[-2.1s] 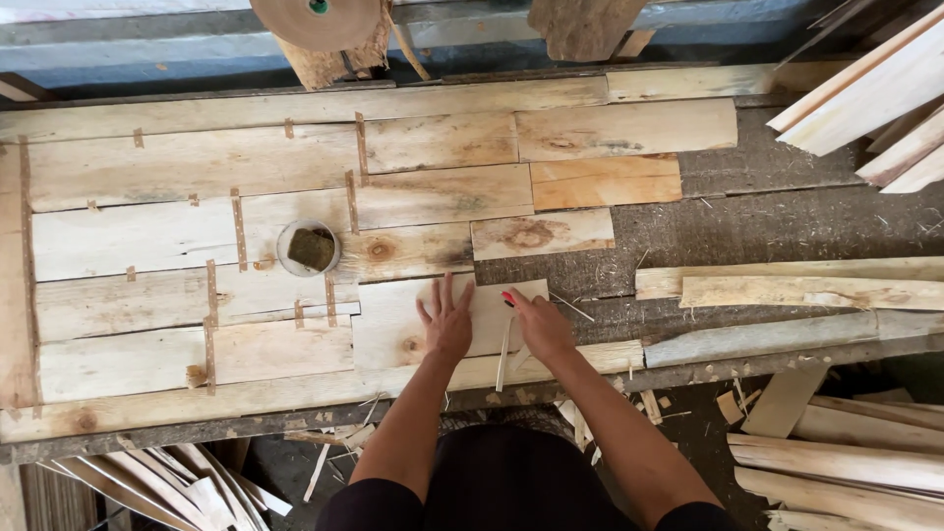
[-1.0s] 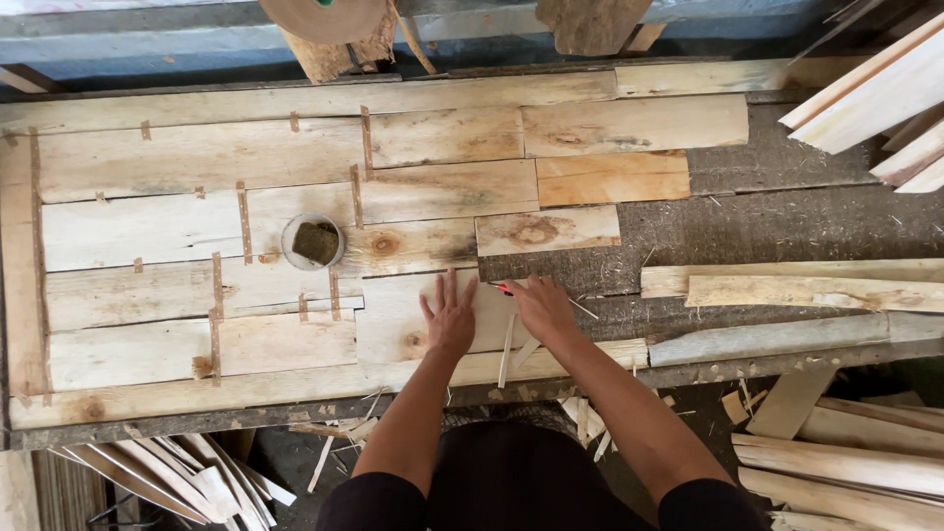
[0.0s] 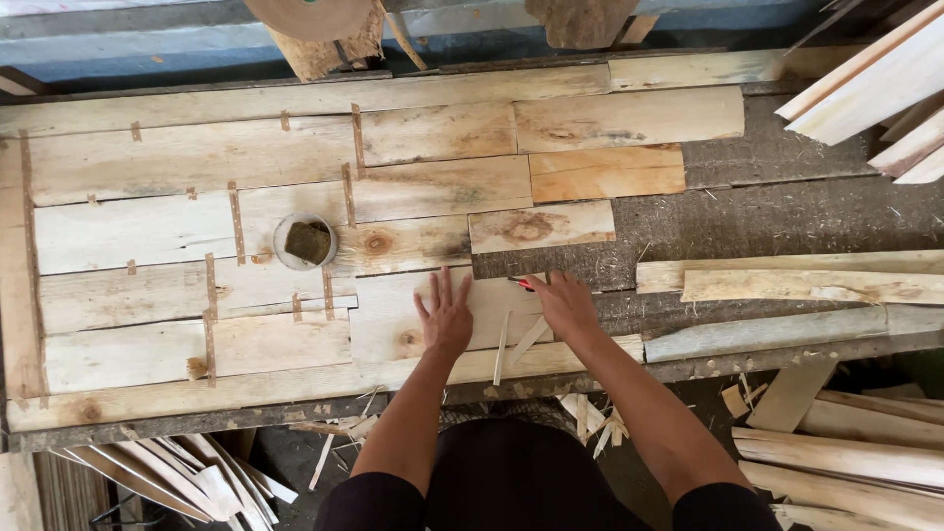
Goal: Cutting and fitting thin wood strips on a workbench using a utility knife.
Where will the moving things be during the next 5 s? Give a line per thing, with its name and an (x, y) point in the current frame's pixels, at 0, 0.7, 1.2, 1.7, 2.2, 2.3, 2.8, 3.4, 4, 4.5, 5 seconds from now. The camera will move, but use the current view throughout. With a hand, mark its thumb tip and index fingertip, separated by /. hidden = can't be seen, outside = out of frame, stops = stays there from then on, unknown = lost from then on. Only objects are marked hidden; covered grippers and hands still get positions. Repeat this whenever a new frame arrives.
red utility knife: (524, 283) (542, 280) (551, 280) (573, 279) (565, 281) (550, 278) (535, 282) (538, 281) (545, 279) stops
left hand: (464, 310)/(467, 275) (461, 311)/(466, 273) (462, 310)/(466, 273) (461, 310)/(466, 273) (458, 311)/(464, 273) (458, 310)/(464, 274) (489, 315)/(494, 282) stops
right hand: (549, 292)/(529, 275) (572, 296)/(546, 272) (576, 289)/(555, 272) (595, 290)/(576, 270) (559, 289)/(573, 283) (557, 284)/(563, 277) (549, 293)/(541, 276) (558, 290)/(543, 272) (563, 290)/(547, 273) (569, 286)/(554, 272) (569, 286)/(555, 271)

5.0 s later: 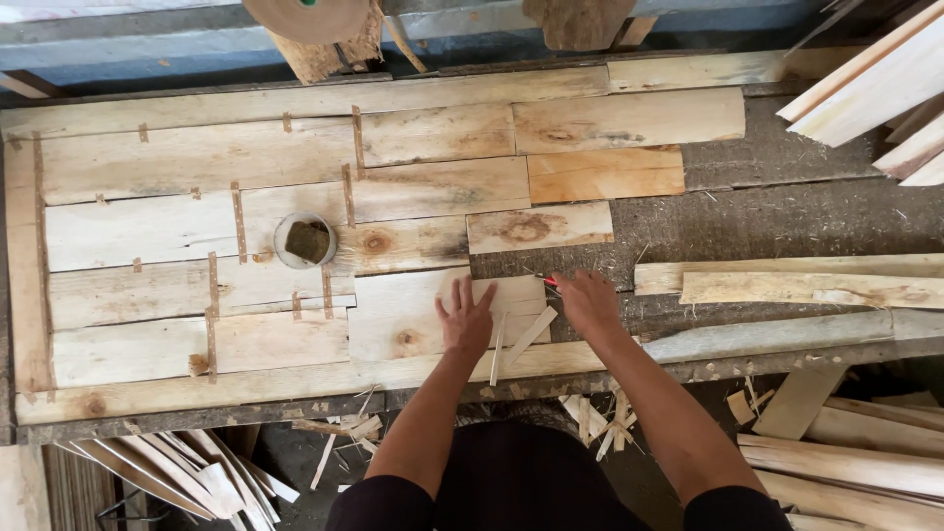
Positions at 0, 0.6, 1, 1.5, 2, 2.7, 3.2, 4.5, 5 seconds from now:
red utility knife: (550, 280) (559, 277) (531, 274) (533, 275) (545, 272) (575, 295) (578, 290) (589, 301) (574, 342)
left hand: (489, 316)/(492, 283) (488, 315)/(492, 283) (487, 315)/(491, 282) (488, 315)/(491, 283) (488, 314)/(492, 282) (488, 317)/(480, 295) (536, 352)/(510, 316) (526, 340)/(527, 335) (539, 372)/(539, 365)
right hand: (568, 288)/(555, 273) (577, 287)/(569, 275) (546, 280)/(538, 277) (549, 278)/(537, 275) (556, 274)/(554, 275) (564, 310)/(582, 305) (580, 296)/(591, 293) (585, 306)/(595, 305) (567, 353)/(577, 351)

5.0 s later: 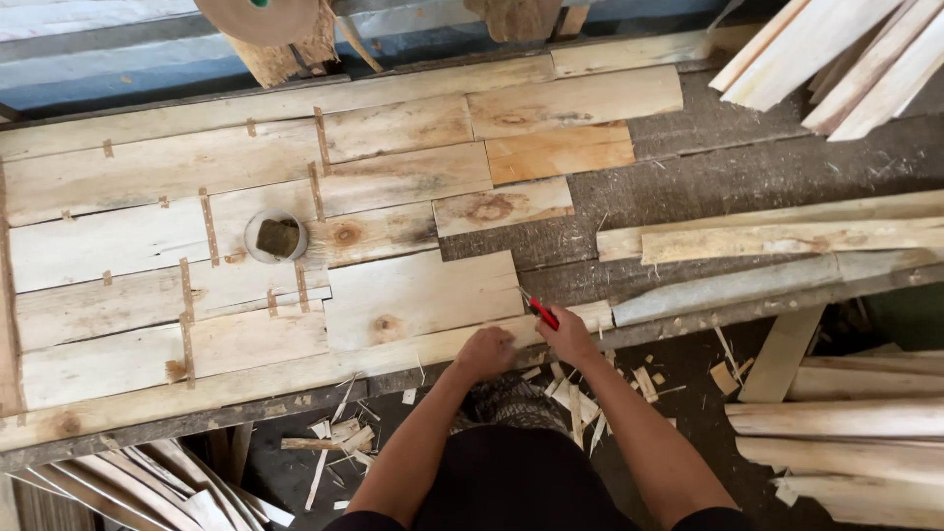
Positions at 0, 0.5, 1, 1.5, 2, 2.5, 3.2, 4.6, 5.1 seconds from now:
red utility knife: (543, 313) (557, 329) (632, 304) (668, 287) (663, 280) (666, 278) (754, 235) (774, 218) (774, 239)
medium-length yellowish wood strip: (797, 240) (797, 240) (797, 240) (797, 240) (797, 240) (797, 240) (794, 241) (814, 228) (817, 222)
very long pale wood strip: (814, 214) (814, 214) (814, 214) (814, 214) (814, 214) (814, 214) (814, 214) (848, 203) (861, 189)
left hand: (512, 345)/(513, 340) (520, 347)/(512, 349) (580, 317)/(575, 299) (606, 318)/(585, 286) (615, 320)/(585, 289) (611, 291)/(590, 284) (717, 263)/(700, 224) (718, 249)/(692, 229) (723, 248)/(713, 233)
right hand: (536, 323)/(546, 321) (546, 341)/(558, 350) (629, 309)/(630, 305) (674, 297)/(674, 276) (667, 288)/(670, 275) (668, 288)/(673, 274) (753, 241)/(748, 232) (780, 234)/(786, 205) (781, 250)/(785, 234)

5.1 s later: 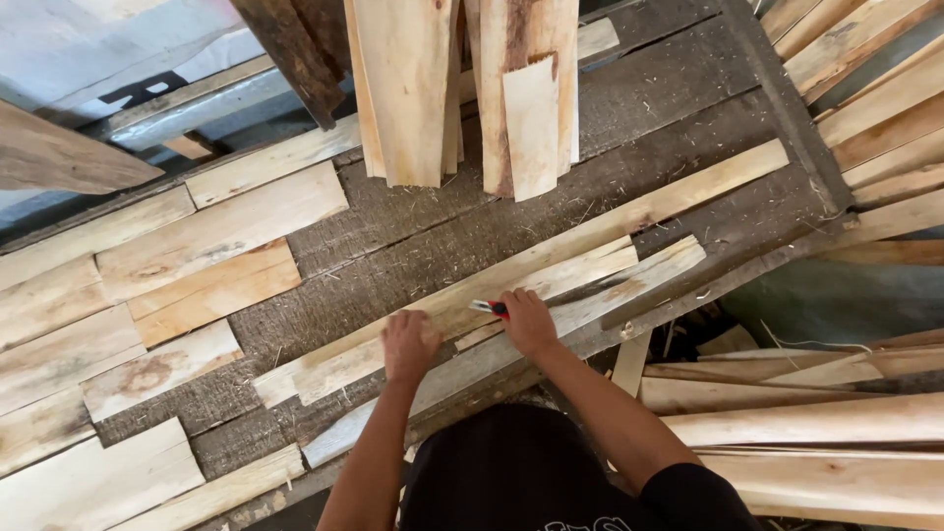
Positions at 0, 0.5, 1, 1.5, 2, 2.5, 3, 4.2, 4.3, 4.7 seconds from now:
red utility knife: (496, 308) (506, 334) (507, 332) (516, 326) (512, 324) (511, 326) (445, 364) (350, 429) (344, 432) (341, 431)
long grey wood strip: (509, 348) (508, 356) (513, 352) (523, 346) (524, 344) (532, 342) (515, 359) (491, 377) stops
left hand: (439, 333)/(426, 318) (465, 373)/(454, 351) (465, 374)/(458, 358) (462, 369)/(456, 353) (461, 370)/(454, 357) (458, 376)/(457, 359) (390, 410)/(386, 390) (343, 444)/(342, 416) stops
right hand: (505, 319)/(506, 301) (505, 352)/(510, 325) (508, 350)/(511, 328) (515, 341)/(523, 325) (514, 341)/(520, 321) (517, 337)/(515, 317) (449, 375)/(453, 363) (354, 453)/(359, 423) (351, 459)/(352, 417) (353, 462)/(345, 413)

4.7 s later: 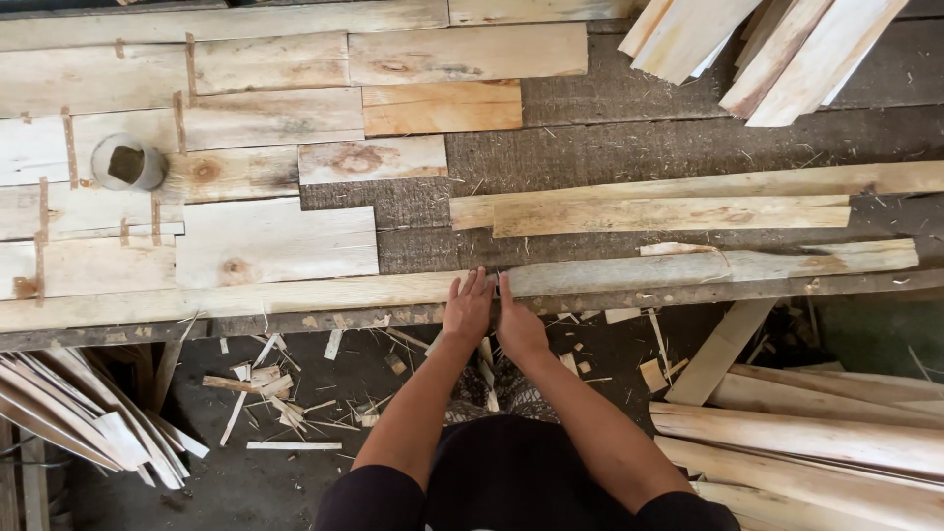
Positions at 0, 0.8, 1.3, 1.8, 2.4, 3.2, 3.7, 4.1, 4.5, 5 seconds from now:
red utility knife: (499, 288) (493, 286) (499, 292) (548, 265) (550, 226) (542, 232) (523, 252) (519, 251) stops
long grey wood strip: (696, 267) (696, 267) (696, 267) (699, 266) (721, 208) (708, 211) stops
medium-length yellowish wood strip: (671, 215) (671, 215) (671, 215) (671, 215) (676, 200) (663, 191) stops
left hand: (484, 302)/(490, 277) (484, 309)/(488, 277) (482, 309)/(488, 281) (493, 297)/(490, 266) (494, 258)/(490, 249) (488, 264)/(493, 241) (486, 267)/(487, 237) (488, 273)/(496, 241) (492, 276)/(504, 245) (495, 271)/(504, 245)
right hand: (501, 319)/(507, 273) (498, 314)/(504, 273) (503, 327)/(511, 284) (566, 273)/(562, 261) (564, 238)/(564, 224) (544, 243)/(551, 240) (528, 273)/(530, 251) (524, 279)/(527, 238) (524, 283)/(524, 241) (520, 288)/(523, 242)

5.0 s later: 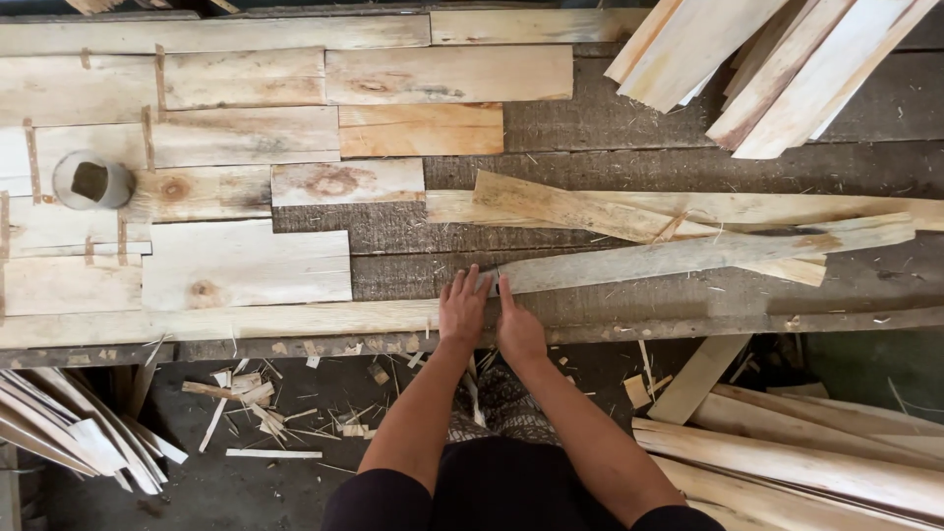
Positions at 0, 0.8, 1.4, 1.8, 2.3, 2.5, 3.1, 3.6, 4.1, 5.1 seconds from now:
red utility knife: (497, 286) (499, 289) (500, 304) (506, 320) (500, 287) (501, 287) (499, 285) (499, 301) (503, 291) (498, 291)
right hand: (502, 321)/(506, 274) (501, 322)/(506, 278) (499, 336)/(508, 289) (507, 351)/(514, 308) (504, 315)/(508, 274) (504, 313)/(509, 272) (500, 311)/(507, 270) (501, 330)/(505, 288) (507, 318)/(509, 279) (500, 321)/(504, 283)

